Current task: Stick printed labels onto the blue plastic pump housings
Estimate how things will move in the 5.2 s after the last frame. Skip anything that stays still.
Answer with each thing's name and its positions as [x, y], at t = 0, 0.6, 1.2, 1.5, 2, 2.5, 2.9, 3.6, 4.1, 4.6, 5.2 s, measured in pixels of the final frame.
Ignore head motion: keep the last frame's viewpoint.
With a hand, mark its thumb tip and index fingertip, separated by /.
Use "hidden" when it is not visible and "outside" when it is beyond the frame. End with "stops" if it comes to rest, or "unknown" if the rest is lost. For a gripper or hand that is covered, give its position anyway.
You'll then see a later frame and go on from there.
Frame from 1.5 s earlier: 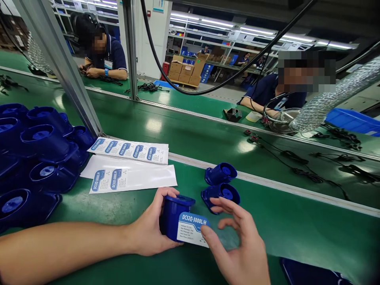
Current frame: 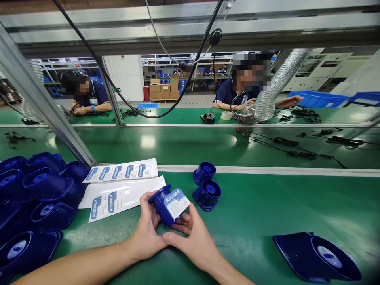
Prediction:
blue plastic pump housing: [166, 206] [174, 213] [174, 219] [174, 217] [173, 220] [174, 222] [173, 221] [170, 224] [170, 230] [169, 225] [170, 230]
blue and white printed label: [176, 203] [178, 213] [179, 221] [178, 217] [179, 221] [179, 223] [179, 221] [176, 228] [175, 234] [172, 227] [174, 235]
left hand: [178, 236]/[157, 198] [172, 225]/[168, 196] [173, 230]/[171, 205] [174, 230]/[170, 206] [176, 232]/[171, 209] [177, 233]/[172, 211] [178, 230]/[171, 212] [178, 226]/[169, 215] [174, 217]/[170, 218] [169, 207]/[169, 205] [171, 218]/[170, 212]
right hand: [166, 232]/[176, 202] [177, 227]/[177, 200] [177, 232]/[178, 208] [177, 229]/[177, 208] [177, 231]/[179, 212] [175, 236]/[179, 214] [176, 238]/[179, 214] [176, 241]/[176, 223] [176, 221]/[177, 226] [171, 248]/[166, 209] [174, 223]/[168, 220]

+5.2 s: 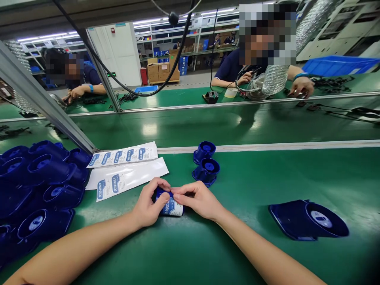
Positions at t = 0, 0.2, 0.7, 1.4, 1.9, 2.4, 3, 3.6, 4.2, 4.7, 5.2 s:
blue plastic pump housing: [169, 203] [168, 201] [167, 203] [166, 204] [166, 205] [166, 204] [168, 206] [167, 209] [168, 189] stops
blue and white printed label: [173, 207] [172, 203] [172, 205] [169, 209] [172, 207] [173, 206] [171, 213] [170, 216] [168, 200] [165, 198] [164, 198]
left hand: [169, 193]/[169, 189] [166, 185]/[167, 183] [169, 195]/[167, 188] [163, 191]/[167, 184] [165, 200]/[168, 184] [164, 200]/[168, 184] [166, 204]/[169, 185] [155, 209]/[165, 185] [163, 193]/[164, 173] [166, 194]/[161, 170] [164, 190]/[159, 167]
right hand: [172, 197]/[167, 196] [169, 215]/[165, 188] [165, 213]/[164, 193] [167, 216]/[162, 194] [162, 216]/[161, 198] [161, 211]/[161, 199] [164, 203]/[167, 195] [177, 203]/[168, 194] [175, 195]/[175, 176] [171, 197]/[175, 178] [171, 197]/[176, 177]

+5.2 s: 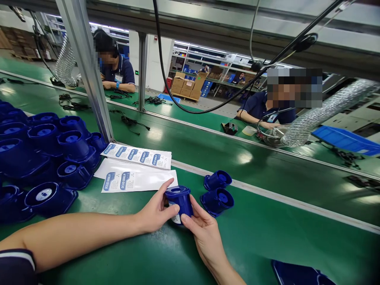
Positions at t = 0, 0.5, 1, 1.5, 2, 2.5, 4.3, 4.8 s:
blue plastic pump housing: [179, 205] [186, 202] [188, 209] [185, 214] [182, 206] [184, 210] [200, 190] [200, 188]
blue and white printed label: [175, 214] [186, 207] [187, 215] [184, 221] [181, 211] [183, 215] [195, 185] [195, 184]
left hand: [181, 207]/[175, 179] [188, 234]/[176, 180] [177, 226]/[185, 196] [180, 237]/[183, 201] [182, 234]/[175, 192] [176, 235]/[179, 196] [179, 223]/[176, 190] [173, 199]/[177, 183]
right hand: [183, 215]/[189, 195] [197, 203]/[189, 193] [181, 213]/[185, 200] [191, 219]/[185, 203] [177, 234]/[190, 193] [200, 225]/[193, 216] [196, 199]/[195, 188] [131, 172]/[129, 169]

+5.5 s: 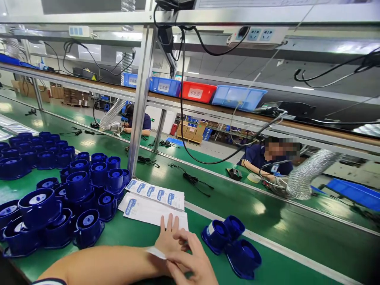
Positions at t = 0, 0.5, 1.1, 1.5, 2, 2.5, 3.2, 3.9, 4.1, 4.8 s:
blue plastic pump housing: hidden outside [201, 250] [208, 268] [206, 269] [208, 278] [198, 260] [194, 257] stops
blue and white printed label: [156, 253] outside [255, 235] [232, 232] [223, 228] [226, 224] [232, 261] [214, 272] [213, 272] [211, 272]
left hand: [190, 247]/[187, 228] [202, 276]/[206, 260] [205, 272]/[199, 229] outside/[200, 237] outside/[204, 240] outside/[206, 257] [203, 284]/[197, 238] [197, 279]/[197, 236] stops
right hand: [175, 258]/[167, 256] outside [221, 283]/[251, 241] [214, 270]/[216, 239] outside/[228, 242] [204, 267]/[230, 237] [240, 265]/[245, 269] [220, 265]/[226, 283] [219, 264]/[226, 283] [217, 262]/[224, 282]

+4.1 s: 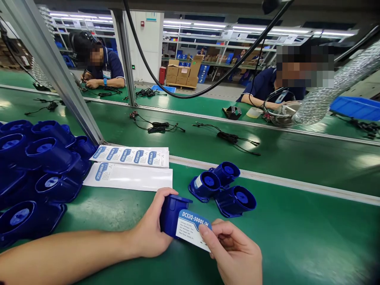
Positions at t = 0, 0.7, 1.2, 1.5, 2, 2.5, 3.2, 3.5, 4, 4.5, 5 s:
blue plastic pump housing: [173, 215] [174, 215] [174, 215] [175, 215] [174, 215] [174, 215] [174, 215] [175, 215] [176, 218] [178, 222] [178, 225]
blue and white printed label: [194, 229] [191, 229] [190, 228] [190, 229] [191, 228] [191, 228] [191, 227] [191, 228] [189, 228] [190, 231] [188, 239]
left hand: [176, 237]/[177, 196] [176, 238]/[178, 197] [174, 237]/[178, 197] [174, 236]/[178, 197] [174, 237]/[178, 196] [174, 236]/[179, 197] [174, 236]/[178, 196] [174, 236]/[178, 197] [176, 235]/[180, 200] [171, 237]/[182, 204] [175, 235]/[185, 207]
right hand: [200, 224]/[208, 240] [197, 224]/[205, 240] [196, 223]/[205, 240] [196, 223]/[205, 239] [197, 224]/[205, 239] [196, 224]/[205, 239] [196, 225]/[204, 240] [196, 224]/[204, 239] [203, 217]/[207, 205] [177, 234]/[185, 203] [183, 222]/[192, 216]

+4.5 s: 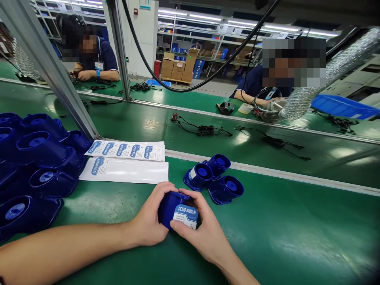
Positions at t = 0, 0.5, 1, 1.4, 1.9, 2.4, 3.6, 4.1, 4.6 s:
blue plastic pump housing: [174, 210] [174, 212] [172, 196] [182, 200] [180, 205] [179, 211] [180, 218] [177, 215] [175, 216]
blue and white printed label: [185, 217] [184, 224] [184, 198] [188, 200] [186, 205] [185, 213] [186, 224] [181, 217] [179, 219]
left hand: [168, 224]/[178, 194] [172, 222]/[181, 196] [183, 223]/[164, 182] [177, 214]/[177, 182] [178, 217]/[179, 192] [181, 222]/[180, 203] [188, 217]/[186, 206] [182, 195]/[181, 185] [176, 197]/[177, 193]
right hand: [174, 220]/[181, 193] [179, 209]/[187, 204] [171, 218]/[187, 185] [190, 217]/[187, 188] [183, 217]/[182, 192] [183, 223]/[183, 199] [189, 217]/[184, 204] [174, 231]/[175, 197] [171, 231]/[172, 201]

